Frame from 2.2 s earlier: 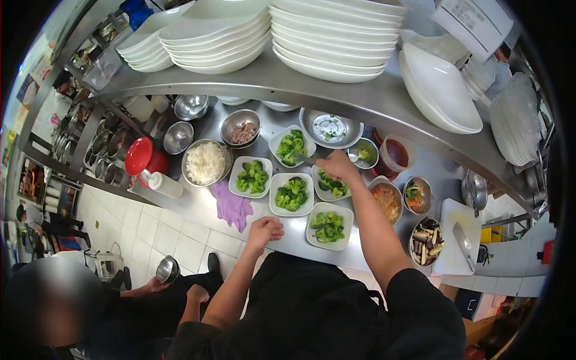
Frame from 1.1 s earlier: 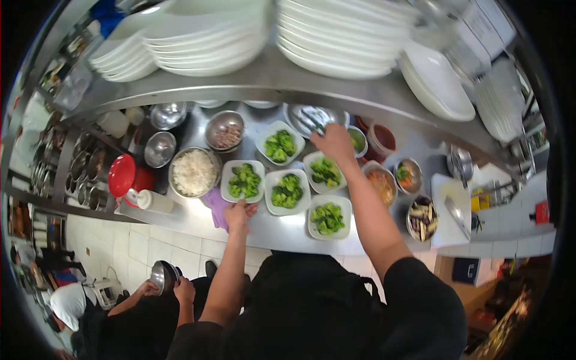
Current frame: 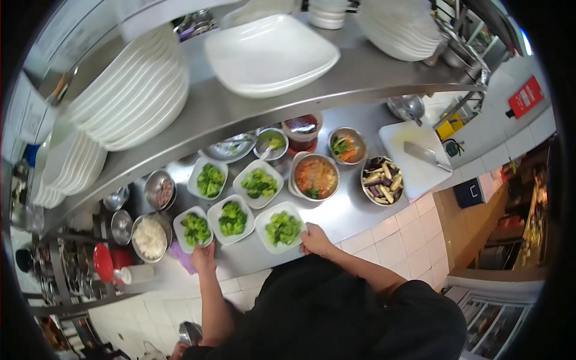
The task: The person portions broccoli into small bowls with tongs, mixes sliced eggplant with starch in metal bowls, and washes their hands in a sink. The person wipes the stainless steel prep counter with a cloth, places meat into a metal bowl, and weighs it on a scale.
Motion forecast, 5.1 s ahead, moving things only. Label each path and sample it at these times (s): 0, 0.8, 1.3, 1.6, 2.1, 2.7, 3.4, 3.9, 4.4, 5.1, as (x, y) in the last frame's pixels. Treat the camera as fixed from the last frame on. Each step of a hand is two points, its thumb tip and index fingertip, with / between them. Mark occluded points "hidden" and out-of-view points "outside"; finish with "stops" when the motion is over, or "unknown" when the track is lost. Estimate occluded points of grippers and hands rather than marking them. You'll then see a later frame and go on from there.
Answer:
white square bowl of broccoli: (194, 229) (313, 159) hidden hidden hidden (330, 98) stops
white square bowl of broccoli: (281, 228) hidden hidden hidden hidden hidden hidden hidden (358, 90) (358, 90)
white square bowl of broccoli: (258, 184) (258, 184) (258, 184) (258, 184) (258, 184) (265, 182) (367, 107) (356, 107) (362, 120) (359, 119)
white square bowl of broccoli: (231, 219) (231, 219) (231, 219) (231, 219) (230, 218) (229, 233) stops
left hand: (201, 241)/(200, 235) (315, 174)/(309, 168) (343, 98)/(338, 97) (347, 114)/(343, 115) (222, 238)/(219, 233) (225, 256)/(220, 250) (231, 247)/(225, 244) (232, 249)/(224, 247) (232, 249)/(226, 246) (229, 249)/(229, 243)
right hand: (304, 228)/(300, 231) (365, 96)/(362, 100) (402, 131)/(397, 133) (401, 138)/(398, 141) (264, 203)/(262, 208) (283, 192)/(275, 196) (370, 111)/(364, 115) (358, 117)/(355, 117) (366, 126)/(365, 122) (356, 134)/(356, 136)

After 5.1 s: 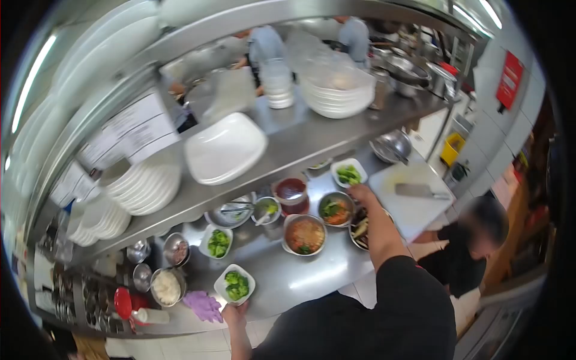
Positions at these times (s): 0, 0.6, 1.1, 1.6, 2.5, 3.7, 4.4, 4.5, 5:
white square bowl of broccoli: (348, 174) (349, 172) (354, 159) stops
white square bowl of broccoli: (235, 284) (283, 227) (330, 178) (325, 172) stops
white square bowl of broccoli: (217, 242) (217, 242) (217, 242) (217, 242) (217, 244) (355, 191) stops
metal bowl of sliced eggplant: (362, 229) (362, 229) (362, 229) (362, 229) (362, 229) (362, 229) (384, 270) (353, 291) (259, 292)
metal mixing bowl: (138, 250) (138, 250) (138, 250) (138, 250) (138, 250) (138, 250) (138, 250) (138, 250) (146, 242)
left hand: (235, 300)/(235, 295) (270, 249)/(272, 242) (321, 184)/(320, 181) (323, 178)/(320, 183) (216, 254)/(217, 251) (336, 191)/(332, 192) (168, 278)/(171, 278) (139, 261)/(140, 260) (136, 250)/(137, 250)
right hand: (348, 189)/(348, 191) (357, 176)/(354, 179) (369, 168)/(366, 170) (381, 193)/(379, 198) (333, 238)/(336, 226) (384, 266)/(383, 269) (394, 286)/(391, 283) (361, 309)/(358, 303) (264, 309)/(263, 308)

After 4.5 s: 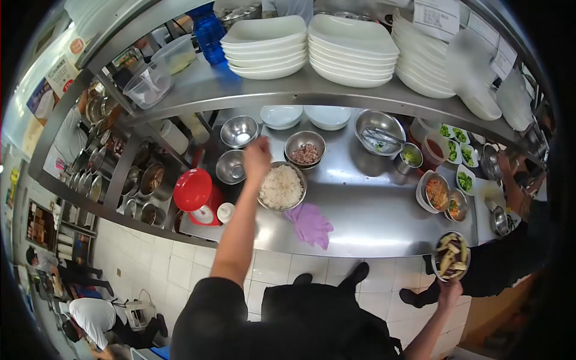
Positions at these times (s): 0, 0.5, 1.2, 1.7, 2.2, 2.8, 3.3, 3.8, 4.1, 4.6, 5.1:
metal bowl of sliced eggplant: (452, 256) (379, 228) (381, 223) (381, 223) (381, 223) (381, 223) (381, 223) (384, 223) (401, 235) stops
metal mixing bowl: (239, 131) (237, 132) (307, 183) (333, 226) (338, 231) (339, 234) (341, 230) (334, 231) (337, 232) stops
handful of eggplant slices: hidden hidden hidden hidden hidden (381, 223) (351, 237) hidden hidden hidden hidden
left hand: (268, 141)/(267, 141) (221, 136)/(221, 137) (279, 187)/(277, 183) (317, 236)/(312, 237) (324, 244)/(319, 244) (326, 248)/(320, 249) (328, 244)/(323, 245) (323, 248)/(318, 247) (326, 248)/(321, 247) (328, 248)/(322, 245) (328, 245)/(325, 227)
right hand: (454, 273)/(451, 269) (388, 246)/(383, 245) (368, 235)/(374, 204) (381, 220)/(379, 206) (349, 241)/(342, 220) (385, 230)/(377, 213) (355, 236)/(348, 221) (398, 241)/(401, 236) (386, 221)/(388, 213) (376, 220)/(374, 212) (352, 226)/(348, 219)

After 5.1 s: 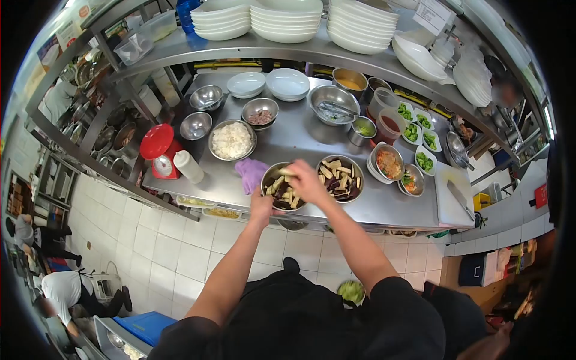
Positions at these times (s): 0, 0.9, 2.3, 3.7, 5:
metal mixing bowl: (284, 187) (282, 192) (300, 185) (273, 193) (213, 222)
white plastic squeeze bottle: (189, 166) (189, 166) (344, 167) (339, 179) hidden
left hand: (270, 196)/(269, 179) (265, 199)/(265, 183) (284, 192)/(285, 175) (259, 204)/(255, 189) (204, 230)/(196, 219)
right hand: (291, 175)/(287, 168) (335, 165)/(332, 158) (339, 172)/(335, 169) (325, 181)/(330, 154) (371, 185)/(376, 189)

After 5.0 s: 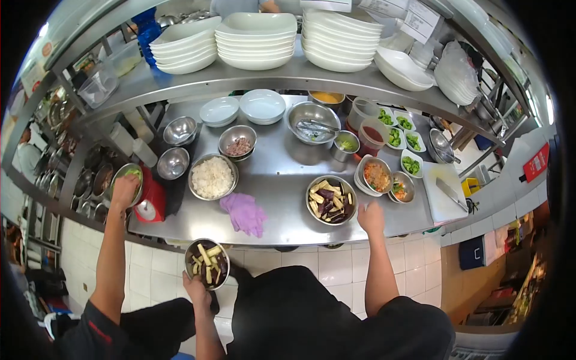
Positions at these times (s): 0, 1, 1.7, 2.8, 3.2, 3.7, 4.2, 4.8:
metal bowl of sliced eggplant: (330, 200) outside outside (86, 248) (99, 244) (107, 262) outside outside
metal mixing bowl: (207, 264) hidden hidden (81, 237) hidden hidden hidden hidden
left hand: (199, 273)/(189, 262) outside outside (90, 247)/(91, 241) (99, 241)/(100, 236) (107, 252)/(109, 246) (170, 349)/(177, 353) outside
right hand: (362, 202)/(368, 206) outside (137, 352)/(141, 350) (122, 207)/(125, 205) (101, 228)/(103, 227) (101, 262)/(101, 255) outside unknown

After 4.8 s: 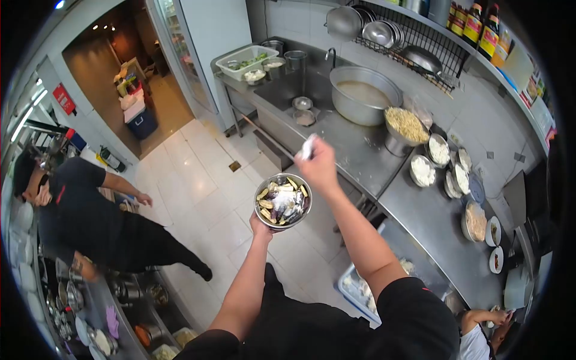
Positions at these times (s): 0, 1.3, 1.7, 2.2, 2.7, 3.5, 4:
metal bowl of sliced eggplant: (283, 201) (319, 82) (329, 104) (297, 142) outside outside outside
metal mixing bowl: hidden (301, 122) (354, 141) (367, 149) stops
left hand: (262, 204)/(266, 200) (287, 140)/(288, 133) (348, 155)/(347, 150) (285, 157)/(281, 157) outside outside outside
right hand: (298, 152)/(304, 150) (328, 88)/(327, 89) (338, 109)/(337, 111) (316, 136)/(312, 137) (227, 357)/(227, 353) outside outside

